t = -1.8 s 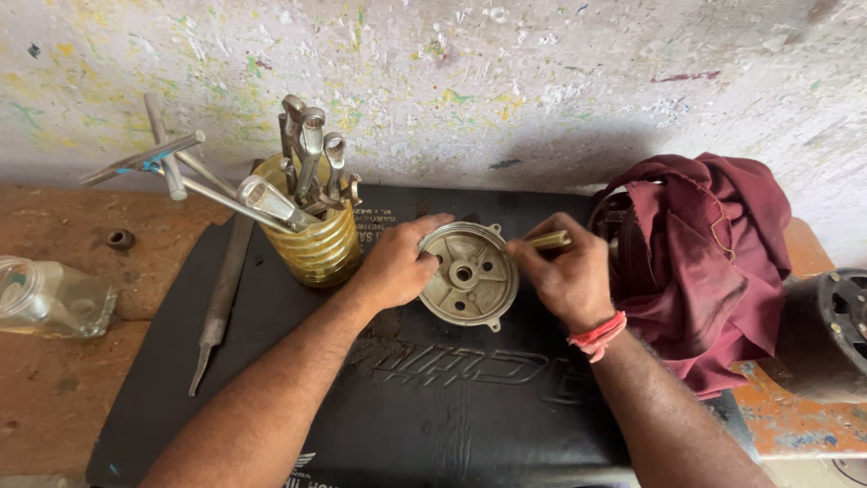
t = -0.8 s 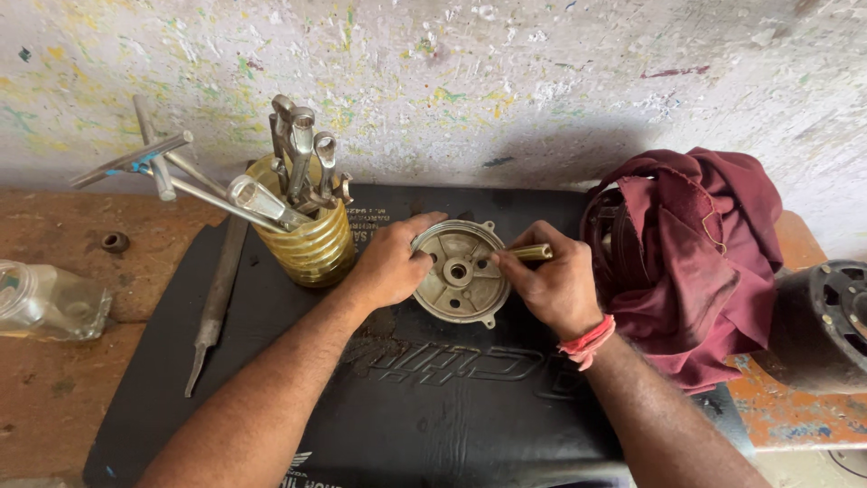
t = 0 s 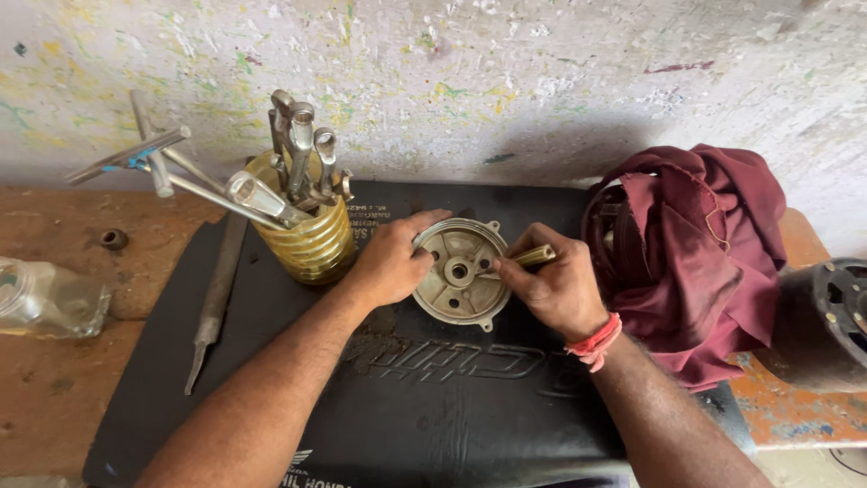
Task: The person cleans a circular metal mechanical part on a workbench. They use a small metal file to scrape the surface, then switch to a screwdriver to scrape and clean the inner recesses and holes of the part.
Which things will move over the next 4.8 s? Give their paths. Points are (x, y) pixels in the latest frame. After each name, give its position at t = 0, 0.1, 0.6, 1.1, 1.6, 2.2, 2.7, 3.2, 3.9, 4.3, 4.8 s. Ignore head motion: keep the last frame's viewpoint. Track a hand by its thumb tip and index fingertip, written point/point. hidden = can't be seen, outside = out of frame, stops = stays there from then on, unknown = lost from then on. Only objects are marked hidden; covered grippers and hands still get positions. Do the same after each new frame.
screwdriver with yellowish handle: (522, 262) (528, 245) (524, 252) (529, 256) (524, 252) (526, 250) (520, 252) (512, 244) (542, 255) (525, 262) (520, 262)
left hand: (427, 253)/(448, 212) (426, 253)/(445, 212) (428, 254)/(447, 212) (428, 254)/(445, 213) (429, 258)/(443, 217) (448, 256)/(436, 230) (441, 260)/(446, 223) (440, 261)/(445, 223) (443, 262)/(445, 217) (441, 265)/(451, 213) (443, 266)/(450, 210)
right hand: (496, 258)/(511, 258) (500, 253)/(516, 251) (502, 252)/(517, 250) (500, 251)/(515, 251) (498, 259)/(511, 257) (504, 250)/(508, 242) (489, 251)/(495, 241) (485, 251)/(489, 240) (502, 252)/(505, 246) stops

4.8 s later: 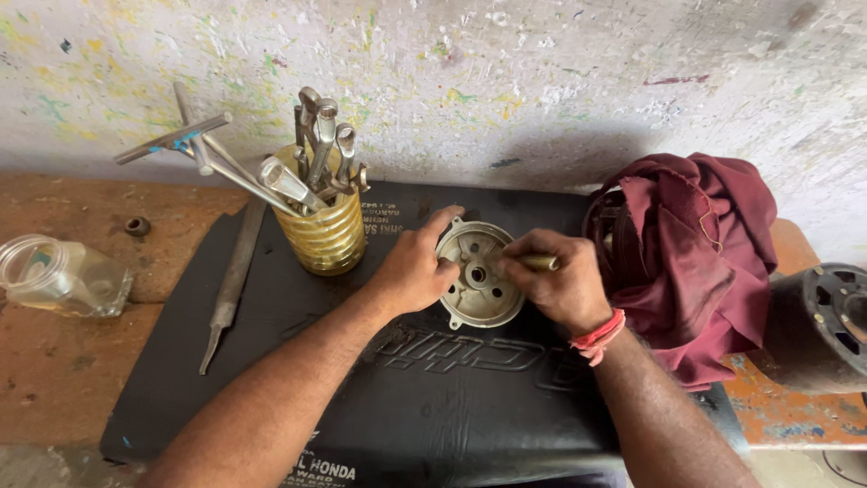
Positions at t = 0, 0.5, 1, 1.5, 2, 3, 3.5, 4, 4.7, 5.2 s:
screwdriver with yellowish handle: (526, 260) (534, 251) (534, 249) (524, 256) (556, 247) (525, 257) (522, 266) stops
left hand: (451, 263)/(459, 209) (450, 264)/(459, 209) (448, 264)/(459, 209) (450, 263)/(454, 212) (449, 250)/(445, 226) (442, 252)/(457, 225) stops
right hand: (505, 258)/(512, 249) (506, 260)/(510, 251) (508, 256)/(512, 247) (507, 257)/(512, 251) (526, 248)/(529, 240) (507, 264)/(510, 249) (509, 269)/(509, 257) (509, 276)/(508, 262) (499, 268)/(504, 258) (512, 269)/(510, 257)

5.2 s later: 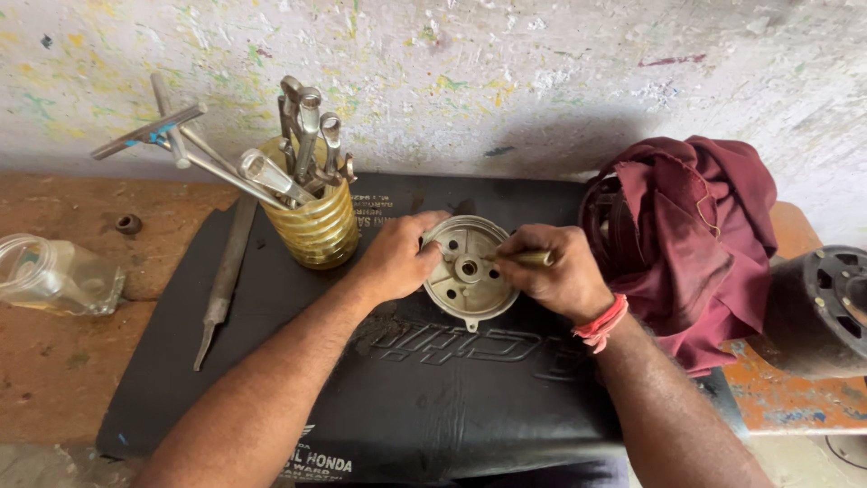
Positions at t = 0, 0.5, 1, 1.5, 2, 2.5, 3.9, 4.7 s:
screwdriver with yellowish handle: (519, 258) (530, 247) (515, 251) (528, 256) (518, 253) (506, 245) (530, 242) (508, 240)
right hand: (506, 260)/(503, 248) (503, 257)/(507, 246) (492, 261)/(499, 251) (490, 261)/(498, 251) (489, 261)/(495, 251) (494, 250)/(498, 238) (498, 249)/(502, 241) (490, 249)/(494, 241)

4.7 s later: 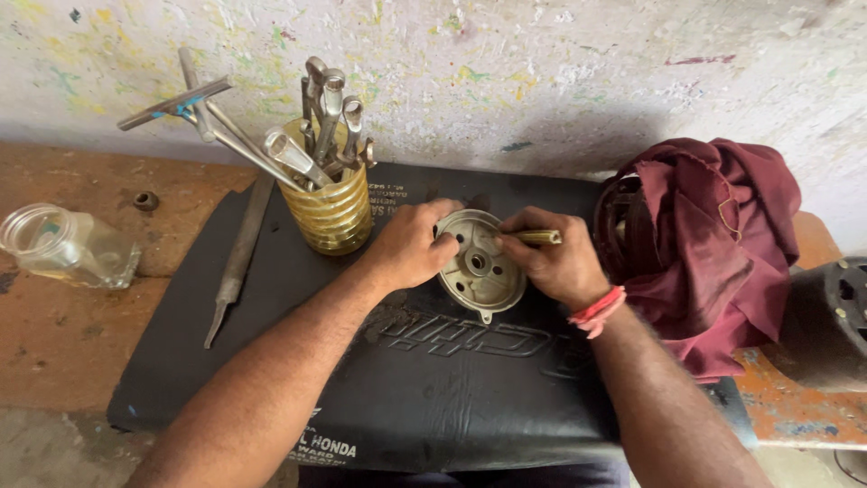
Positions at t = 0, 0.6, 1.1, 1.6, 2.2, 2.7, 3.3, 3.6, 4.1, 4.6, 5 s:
screwdriver with yellowish handle: (527, 236) (522, 236) (535, 235) (542, 235) (531, 229) (532, 231) (534, 234) (539, 237) (577, 241) (541, 234) (537, 239)
left hand: (456, 236)/(464, 210) (455, 233)/(464, 204) (453, 235)/(464, 207) (452, 235)/(461, 209) (456, 234)/(466, 204) (454, 238)/(465, 212) (454, 237)/(466, 209) (455, 237)/(468, 208) (459, 234)/(446, 231) (452, 238)/(459, 209) (450, 239)/(459, 213)
right hand: (508, 244)/(512, 236) (503, 244)/(508, 235) (506, 242)/(513, 235) (513, 239)/(519, 233) (506, 235)/(511, 229) (508, 235)/(510, 231) (506, 237)/(509, 232) (507, 240)/(510, 238) (541, 244)/(536, 237) (513, 235)/(525, 227) (505, 239)/(523, 238)

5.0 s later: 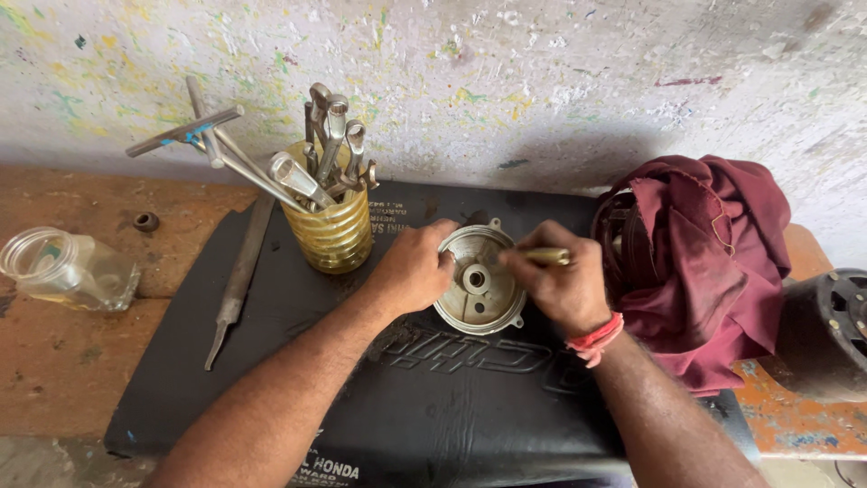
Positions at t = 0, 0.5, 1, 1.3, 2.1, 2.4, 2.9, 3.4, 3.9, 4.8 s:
round silver metal housing cover: (478, 279) (480, 280) (479, 280) (481, 276) (483, 255) (484, 256) (480, 255) stops
left hand: (449, 256)/(457, 229) (450, 255)/(459, 230) (451, 255)/(458, 230) (451, 255)/(456, 234) (450, 252)/(446, 211) stops
right hand: (503, 255)/(521, 253) (508, 255)/(525, 255) (508, 259)/(521, 254) (521, 265)/(524, 250) (516, 245)/(525, 243) (512, 248)/(522, 244) (515, 245)/(522, 241) (509, 250)/(513, 244) (508, 250)/(518, 243) (503, 254)/(512, 246)

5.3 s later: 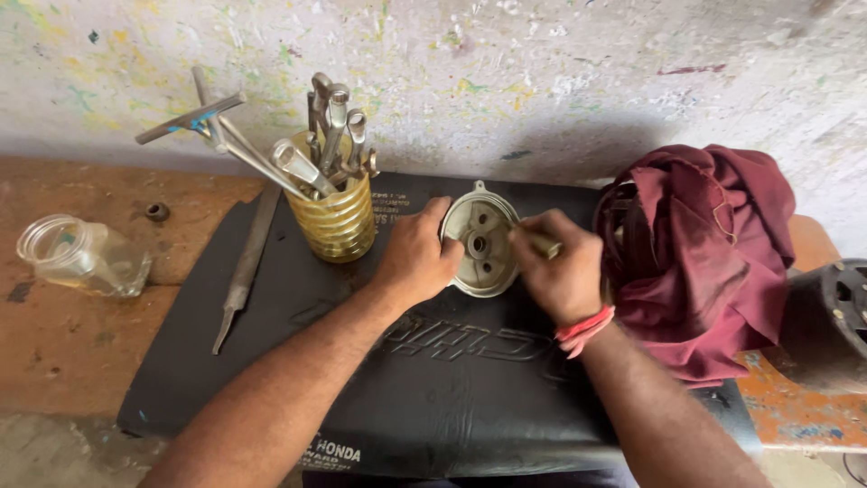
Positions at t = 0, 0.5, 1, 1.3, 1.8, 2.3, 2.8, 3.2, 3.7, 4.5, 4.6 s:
round silver metal housing cover: (480, 244) (466, 257) (470, 245) (466, 247) (471, 242) (467, 250) stops
screwdriver with yellowish handle: (532, 239) (549, 243) (519, 250) (518, 246) (533, 244) (536, 264) (530, 255) (553, 249) (528, 247) (537, 242) (537, 244)
right hand: (505, 236)/(518, 231) (525, 240)/(531, 234) (507, 256)/(516, 246) (510, 249)/(516, 237) (510, 256)/(518, 244) (513, 265)/(519, 257) (514, 258)/(520, 246) (526, 258)/(530, 252) (514, 257)/(524, 247) (511, 251)/(517, 247) (511, 250)/(518, 250)

